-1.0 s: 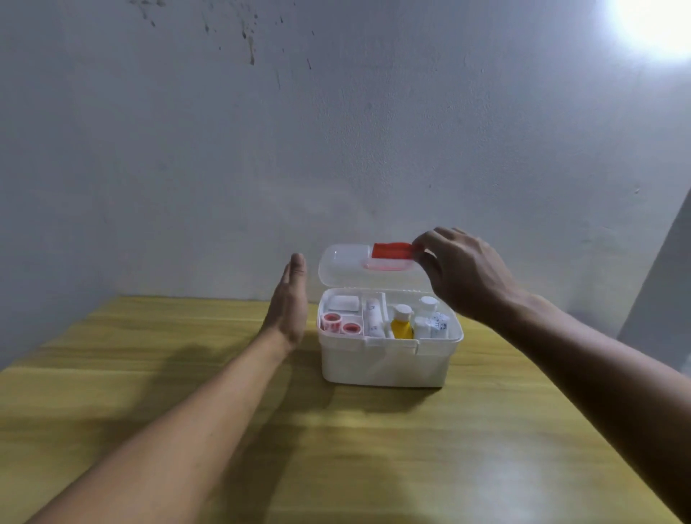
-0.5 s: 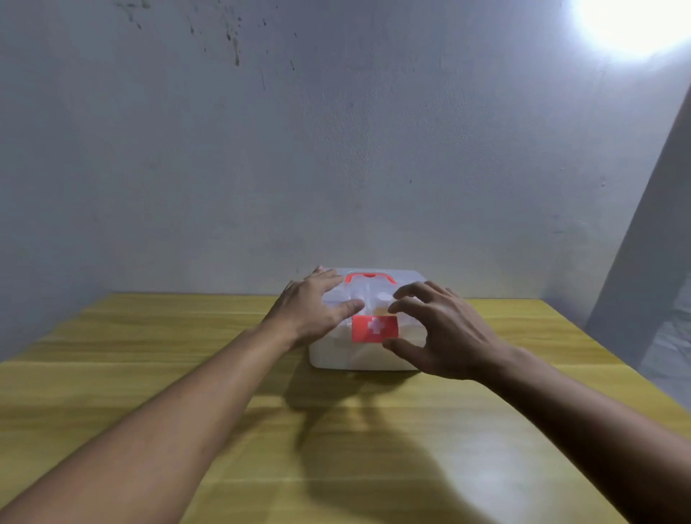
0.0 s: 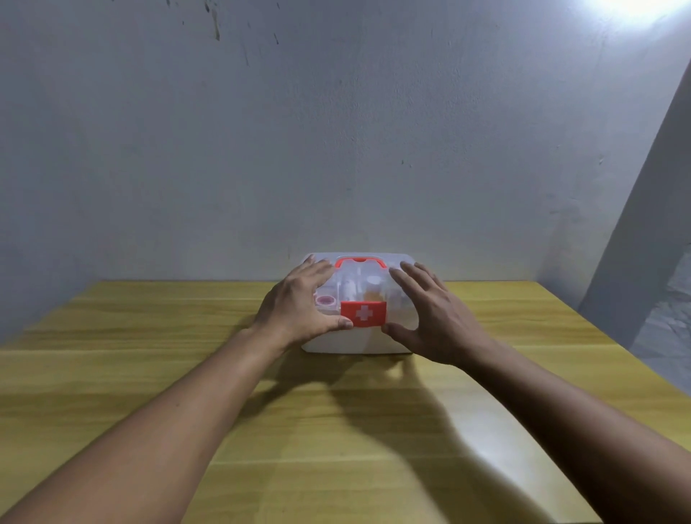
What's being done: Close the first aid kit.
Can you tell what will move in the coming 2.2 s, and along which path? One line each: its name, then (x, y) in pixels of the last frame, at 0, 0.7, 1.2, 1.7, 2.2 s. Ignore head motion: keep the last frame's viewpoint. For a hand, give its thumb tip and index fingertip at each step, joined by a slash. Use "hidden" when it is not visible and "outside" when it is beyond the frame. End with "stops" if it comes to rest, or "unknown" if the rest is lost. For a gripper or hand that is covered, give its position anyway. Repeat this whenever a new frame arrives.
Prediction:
white first aid kit with clear lid and red latch: (362, 306) (360, 304) (360, 287) (359, 276) (359, 274)
left hand: (353, 325)/(331, 259) (337, 327)/(331, 257) (338, 307)/(332, 245) (340, 293)/(333, 238) (339, 289)/(330, 235)
right hand: (384, 324)/(393, 265) (392, 321)/(393, 261) (393, 302)/(389, 248) (390, 288)/(386, 240) (389, 286)/(386, 238)

